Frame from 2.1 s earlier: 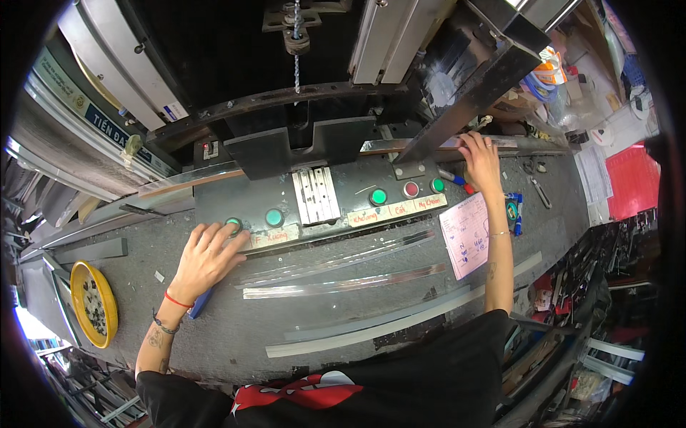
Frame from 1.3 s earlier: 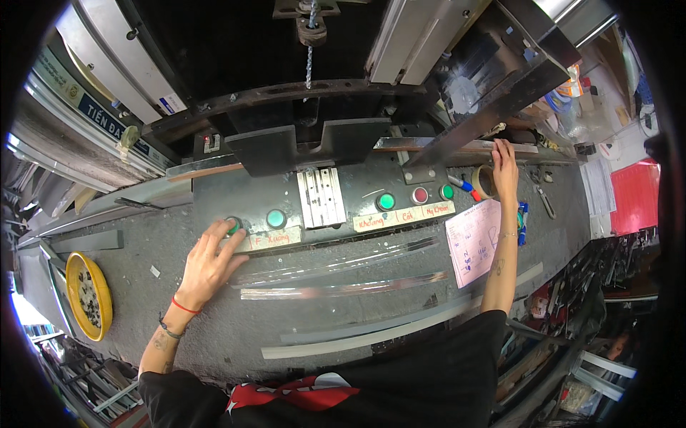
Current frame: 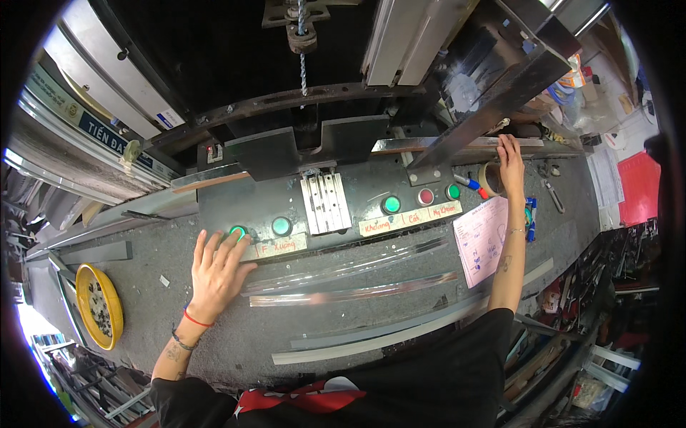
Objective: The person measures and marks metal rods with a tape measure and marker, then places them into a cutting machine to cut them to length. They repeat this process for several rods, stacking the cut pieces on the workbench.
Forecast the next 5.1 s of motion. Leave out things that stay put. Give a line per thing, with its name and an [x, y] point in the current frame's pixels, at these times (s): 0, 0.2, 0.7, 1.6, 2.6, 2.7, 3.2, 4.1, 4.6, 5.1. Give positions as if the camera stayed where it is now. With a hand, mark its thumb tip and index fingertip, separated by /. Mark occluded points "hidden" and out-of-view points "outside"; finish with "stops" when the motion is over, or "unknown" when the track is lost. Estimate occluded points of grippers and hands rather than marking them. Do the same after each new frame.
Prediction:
short shiny metal offcut: hidden hidden hidden hidden [498, 150] [505, 152] [589, 247] [52, 291] [66, 303] [70, 319]
left hand: [250, 267]/[245, 236] [273, 265]/[280, 238] [273, 260]/[299, 236] [420, 228]/[432, 201] [373, 257]/[391, 236] [353, 264]/[368, 243] [428, 217]/[436, 197] [98, 353]/[90, 348] [87, 301]/[84, 308] [95, 250]/[91, 236]
right hand: [501, 145]/[502, 135] [500, 144]/[501, 135] [501, 144]/[501, 133] [501, 141]/[503, 128] [523, 169]/[526, 157] [533, 176]/[537, 164] [559, 316]/[565, 310] [162, 356]/[149, 325] [267, 330]/[265, 310] [254, 259]/[255, 235]

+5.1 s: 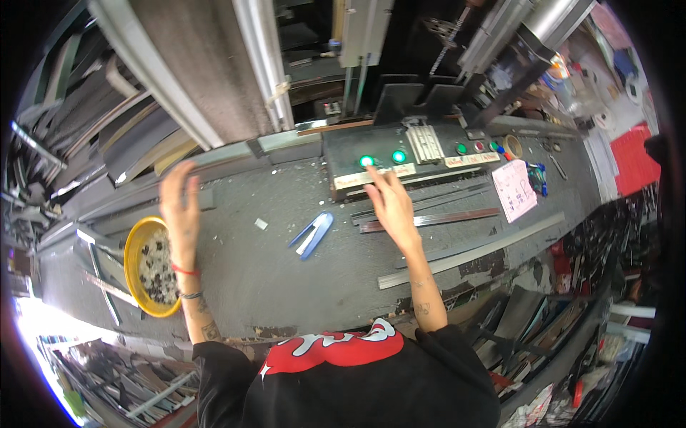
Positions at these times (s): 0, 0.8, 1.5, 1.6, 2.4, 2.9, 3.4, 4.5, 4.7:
shiny metal strip: [316, 124] [323, 123] [293, 122] [269, 122] [439, 233] [427, 236] [431, 235] [438, 228] [438, 228]
left hand: [195, 180]/[191, 167] [307, 142]/[307, 123] [208, 148]/[216, 125] [166, 157]/[172, 131] [358, 253]/[362, 235] [357, 249]/[344, 236] [353, 247]/[341, 236] [375, 254]/[360, 237] [390, 273]/[384, 254]
right hand: [369, 187]/[370, 169] [393, 175]/[411, 150] [405, 245]/[407, 230] [395, 247]/[394, 233] [496, 225]/[511, 221] [487, 229]/[501, 214] [485, 237]/[502, 214] [510, 232]/[516, 224] [508, 227]/[514, 220]

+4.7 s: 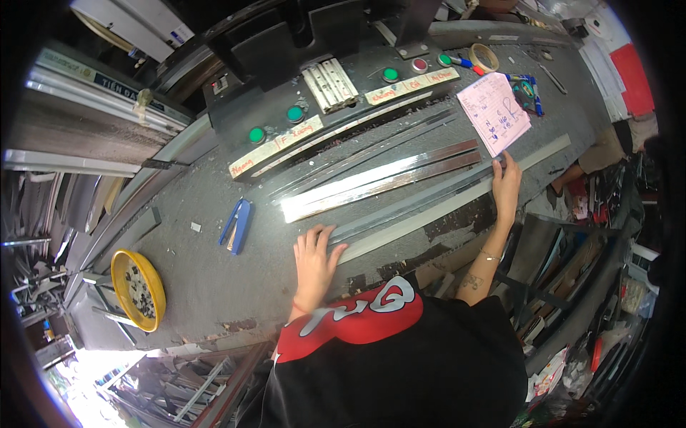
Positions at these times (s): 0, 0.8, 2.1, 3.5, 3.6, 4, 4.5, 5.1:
long metal strip: [459, 200] [435, 207] [166, 149] [253, 98] [252, 93] [366, 49] stops
gray-backed metal strip: [416, 201] [393, 198] stops
left hand: [342, 246]/[330, 225] [320, 263]/[322, 248] [86, 235]/[78, 226] [145, 191]/[125, 180] [158, 190]/[144, 175] [238, 190]/[239, 166] [262, 189]/[260, 159] [265, 184]/[263, 156]
right hand: [496, 161]/[504, 151] [523, 173]/[514, 169] [206, 155]/[192, 162] [454, 50]/[453, 32] [444, 42]/[440, 25] [490, 36]/[486, 26] [505, 35]/[500, 23] [505, 36]/[500, 24]

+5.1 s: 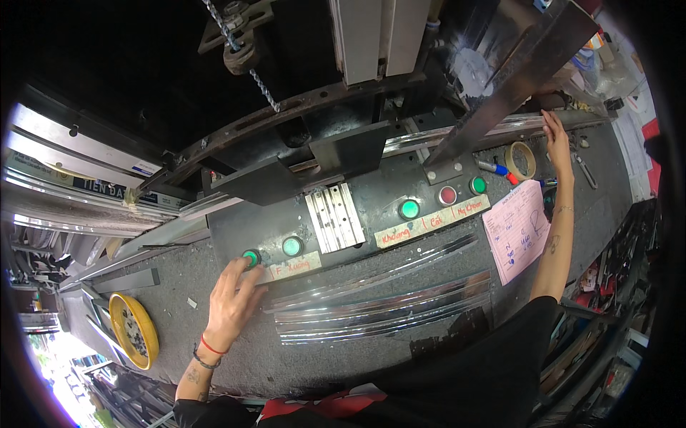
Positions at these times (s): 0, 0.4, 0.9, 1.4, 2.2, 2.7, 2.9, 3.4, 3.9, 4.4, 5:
long metal strip: [394, 143] [388, 143] [389, 144] [210, 202] stops
metal strip offcut: hidden hidden hidden hidden [543, 106] [555, 129] [538, 155] [265, 374] [111, 407] [86, 328] hidden
left hand: [260, 290]/[259, 268] [268, 286]/[271, 261] [303, 277]/[310, 255] [318, 304]/[315, 291] [312, 341]/[315, 336] [314, 347]/[316, 341] [312, 342]/[311, 337] [293, 370]/[285, 336] [184, 401]/[175, 385] [103, 315]/[99, 313] [201, 264]/[187, 235]
right hand: [546, 125]/[543, 110] [545, 124]/[542, 110] [542, 118]/[544, 103] [457, 219]/[459, 196] [448, 199]/[454, 194] [512, 140]/[511, 104] [505, 130]/[499, 100] [303, 381]/[199, 225] unknown

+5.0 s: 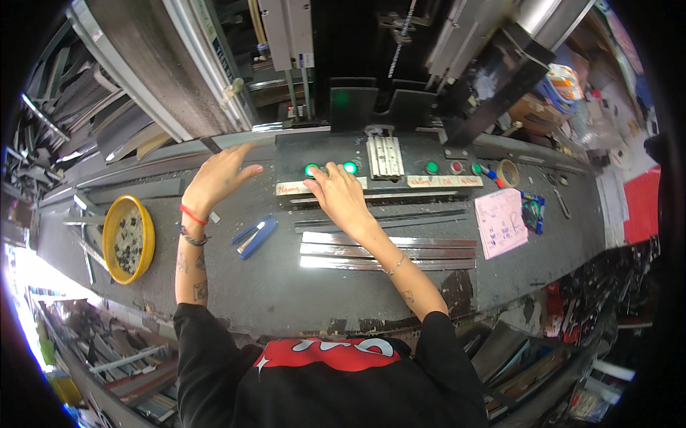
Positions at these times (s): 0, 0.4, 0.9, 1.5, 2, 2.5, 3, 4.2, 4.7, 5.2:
long metal strip: [289, 126] [289, 126] [298, 128] [338, 132] [338, 131] [325, 132] [277, 128] [268, 131] [262, 128] [286, 127]
left hand: [259, 169]/[251, 146] [255, 149]/[251, 131] [257, 139]/[261, 126] [256, 158]/[260, 137] [257, 149]/[258, 134] [258, 148]/[258, 133] [246, 145]/[253, 130] [237, 145]/[242, 130] [238, 144]/[240, 125] [263, 175]/[273, 159]
right hand: [310, 182]/[315, 166] [340, 186]/[346, 159] [327, 196]/[329, 177] [304, 208]/[305, 180] [311, 201]/[310, 178] [313, 197]/[311, 179] [296, 200]/[298, 180] [286, 203]/[288, 185] [285, 196]/[292, 186] [306, 187]/[308, 178]

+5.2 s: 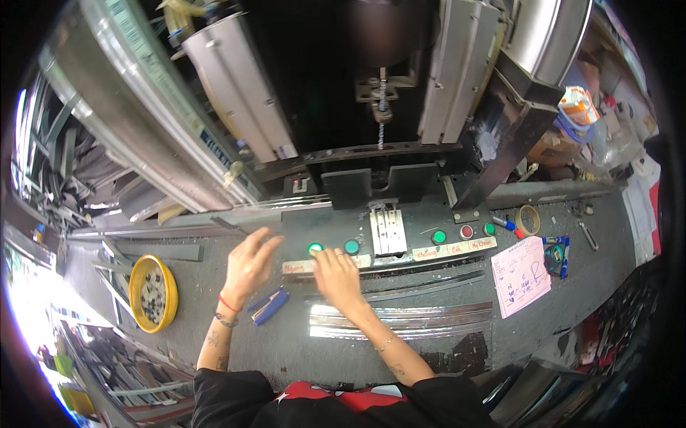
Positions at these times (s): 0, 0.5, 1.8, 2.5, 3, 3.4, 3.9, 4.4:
left hand: [270, 251]/[278, 239] [304, 300]/[307, 295] [302, 302]/[307, 297] [304, 303]/[309, 298] [304, 303]/[309, 299] [302, 305]/[307, 302] [303, 304]/[308, 301] [278, 292]/[282, 286]
right hand: [313, 262]/[315, 252] [356, 253]/[361, 248] [491, 226]/[494, 219] [480, 230]/[484, 226] [387, 253]/[388, 240] [411, 241]/[420, 229] [322, 268]/[326, 246] [338, 264]/[338, 238]

